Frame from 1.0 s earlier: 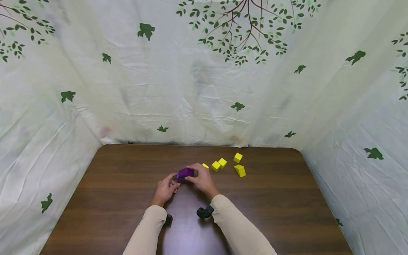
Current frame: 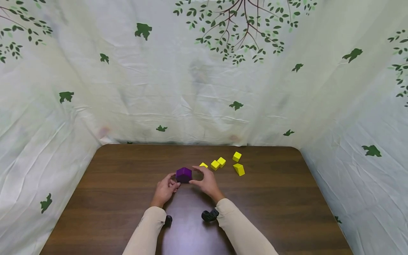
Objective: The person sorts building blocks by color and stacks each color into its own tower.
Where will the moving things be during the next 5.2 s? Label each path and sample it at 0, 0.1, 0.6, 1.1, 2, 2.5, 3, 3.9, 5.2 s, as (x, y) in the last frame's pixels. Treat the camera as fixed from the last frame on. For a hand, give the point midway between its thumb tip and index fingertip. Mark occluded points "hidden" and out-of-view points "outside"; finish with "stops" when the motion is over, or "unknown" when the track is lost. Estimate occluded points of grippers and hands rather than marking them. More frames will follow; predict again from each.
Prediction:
yellow cube: (203, 166) (203, 166) (203, 166) (203, 166) (203, 167) (204, 167) (207, 171) (206, 187) (205, 188)
left hand: (173, 179) (173, 179) (172, 188) (199, 183) (198, 172) (199, 172) (201, 175) (198, 188) (196, 189)
right hand: (185, 174) (188, 174) (203, 172) (201, 169) (198, 166) (200, 167) (203, 171) (202, 186) (203, 187)

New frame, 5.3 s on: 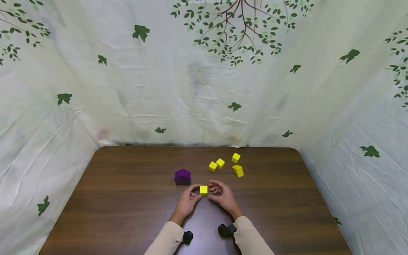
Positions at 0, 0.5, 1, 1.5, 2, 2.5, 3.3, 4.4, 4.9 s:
yellow cube: (213, 166) (213, 166) (213, 166) (212, 166) (213, 165) (213, 168) (214, 184) (211, 189) (211, 190)
right hand: (203, 188) (209, 178) (209, 169) (209, 168) (208, 167) (209, 168) (210, 183) (207, 189) (206, 189)

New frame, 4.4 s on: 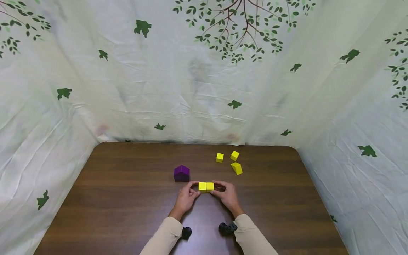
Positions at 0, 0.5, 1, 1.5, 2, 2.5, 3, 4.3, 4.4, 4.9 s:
yellow cube: (220, 157) (220, 157) (220, 157) (220, 157) (220, 157) (220, 157) (218, 158) (213, 171) (213, 172) (214, 176)
right hand: (206, 186) (205, 186) (207, 186) (214, 178) (216, 165) (215, 159) (213, 159) (209, 172) (209, 173) (210, 176)

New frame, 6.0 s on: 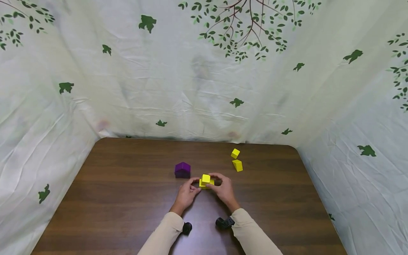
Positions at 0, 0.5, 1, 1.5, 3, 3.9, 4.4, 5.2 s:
yellow cube: (235, 153) (235, 153) (235, 153) (235, 153) (235, 153) (235, 153) (231, 164) (218, 178)
right hand: (202, 179) (200, 180) (200, 181) (200, 181) (230, 154) (231, 154) (227, 165) (215, 178)

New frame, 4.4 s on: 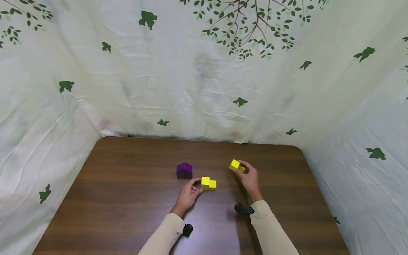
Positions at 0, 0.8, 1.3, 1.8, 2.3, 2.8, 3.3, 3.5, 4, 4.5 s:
yellow cube: (234, 165) (221, 179) (217, 181) (214, 182) stops
right hand: (230, 165) (217, 179) (213, 180) (210, 181) (209, 181) (217, 182) (236, 169) stops

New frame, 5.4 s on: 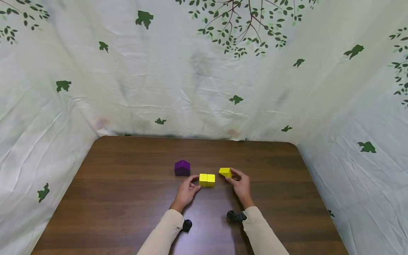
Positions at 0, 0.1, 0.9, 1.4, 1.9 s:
yellow triangular block: (225, 172) (224, 172) (214, 173) (208, 175) (207, 177)
right hand: (222, 173) (221, 172) (210, 173) (205, 174) (202, 176)

